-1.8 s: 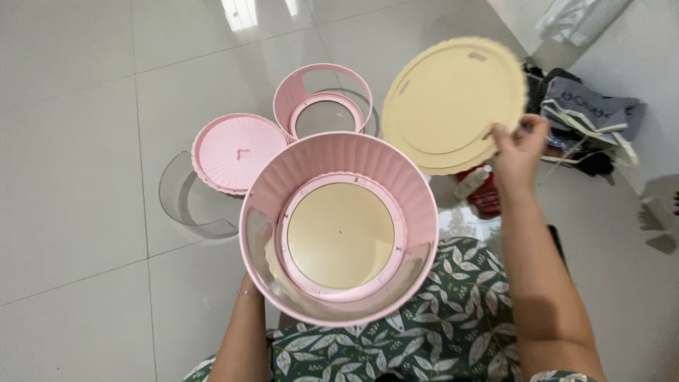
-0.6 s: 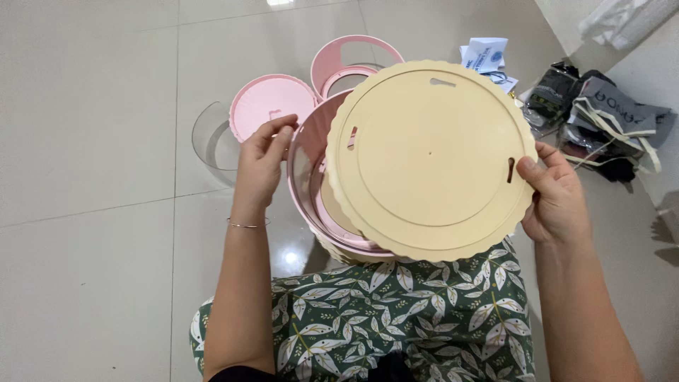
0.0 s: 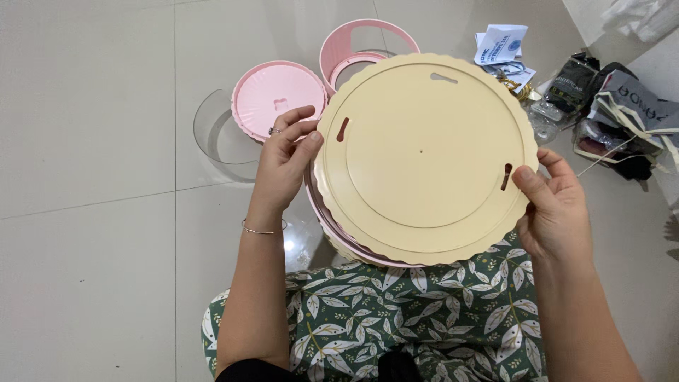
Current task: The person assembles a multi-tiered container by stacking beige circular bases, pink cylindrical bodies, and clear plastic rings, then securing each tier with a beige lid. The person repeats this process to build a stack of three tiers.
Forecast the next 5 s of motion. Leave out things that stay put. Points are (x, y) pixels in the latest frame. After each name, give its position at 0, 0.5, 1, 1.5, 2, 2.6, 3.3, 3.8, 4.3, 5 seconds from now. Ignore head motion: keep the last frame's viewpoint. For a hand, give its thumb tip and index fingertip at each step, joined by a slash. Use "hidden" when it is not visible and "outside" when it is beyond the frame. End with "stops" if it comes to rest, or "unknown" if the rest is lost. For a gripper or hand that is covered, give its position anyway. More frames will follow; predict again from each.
beige scalloped round lid: (423, 158) (409, 154) (404, 155) (407, 158) (407, 161) (407, 166) stops
left hand: (318, 136)/(325, 126) (308, 130)/(313, 121) (317, 131)/(316, 120) (321, 134)/(325, 114) (320, 130)/(320, 120) (322, 135)/(321, 123) (318, 135)/(319, 126) (315, 135)/(314, 126) (309, 122)/(319, 123) (314, 131)/(312, 129)
right hand: (523, 170)/(534, 150) (515, 185)/(516, 155) (516, 178)/(509, 152) (514, 181)/(509, 160) (514, 183)/(507, 162) (515, 187)/(508, 167) (515, 195)/(509, 175) (513, 192)/(507, 181) (513, 189)/(506, 181) (513, 190)/(506, 175)

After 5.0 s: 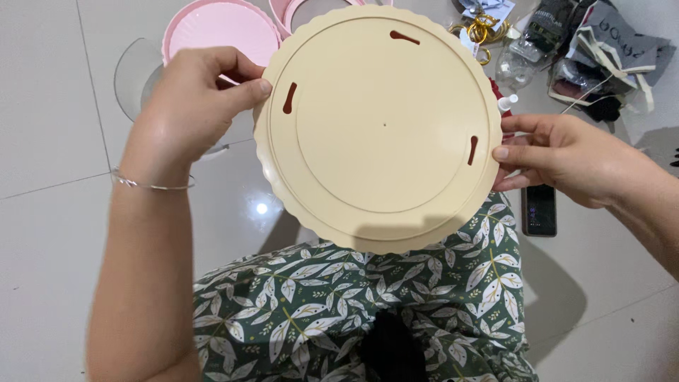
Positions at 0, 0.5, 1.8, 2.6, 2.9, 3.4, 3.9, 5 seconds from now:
beige scalloped round lid: (380, 127) (376, 137) (376, 149) (365, 141) (365, 143) (366, 137) (359, 140) (369, 117)
left hand: (263, 86)/(262, 84) (274, 78)/(265, 88) (270, 102)/(258, 105) (262, 74)/(313, 45) (251, 82)/(310, 40) (259, 92)/(288, 53) (275, 106)/(269, 60) (265, 166)/(275, 145)
right hand: (495, 147)/(486, 131) (495, 154)/(477, 139) (489, 163)/(471, 149) (474, 167)/(429, 52) (480, 161)/(434, 54) (474, 158)/(436, 49) (455, 164)/(449, 61) (423, 215)/(448, 131)

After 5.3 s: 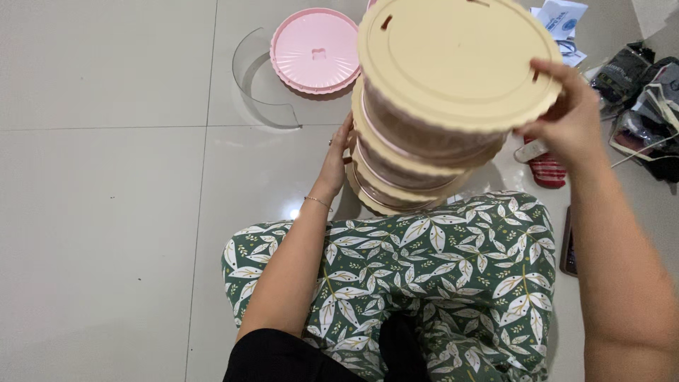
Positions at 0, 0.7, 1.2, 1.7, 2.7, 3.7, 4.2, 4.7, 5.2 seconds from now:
beige scalloped round lid: (459, 55) outside outside (465, 3) (409, 69) (321, 131) (396, 113) (416, 104) (391, 68)
pink tiered container stack: (422, 157) (437, 92) (438, 90) (424, 107) (383, 171) (347, 225) (371, 206) (366, 200) (370, 172)
left hand: (341, 130)/(349, 113) (366, 140)/(351, 126) (357, 135)/(351, 125) (333, 127)/(355, 128) (323, 137)/(330, 133) (263, 76)/(270, 74) (306, 104)/(307, 90) (309, 151)/(313, 142) (302, 133)/(312, 125)
right hand: (508, 127)/(532, 72) (547, 18)/outside (554, 11)/outside (518, 41)/outside (445, 153)/(477, 87) (370, 216)/(397, 142) (469, 159)/(464, 90) (482, 104)/(473, 98) (474, 49)/(450, 51)

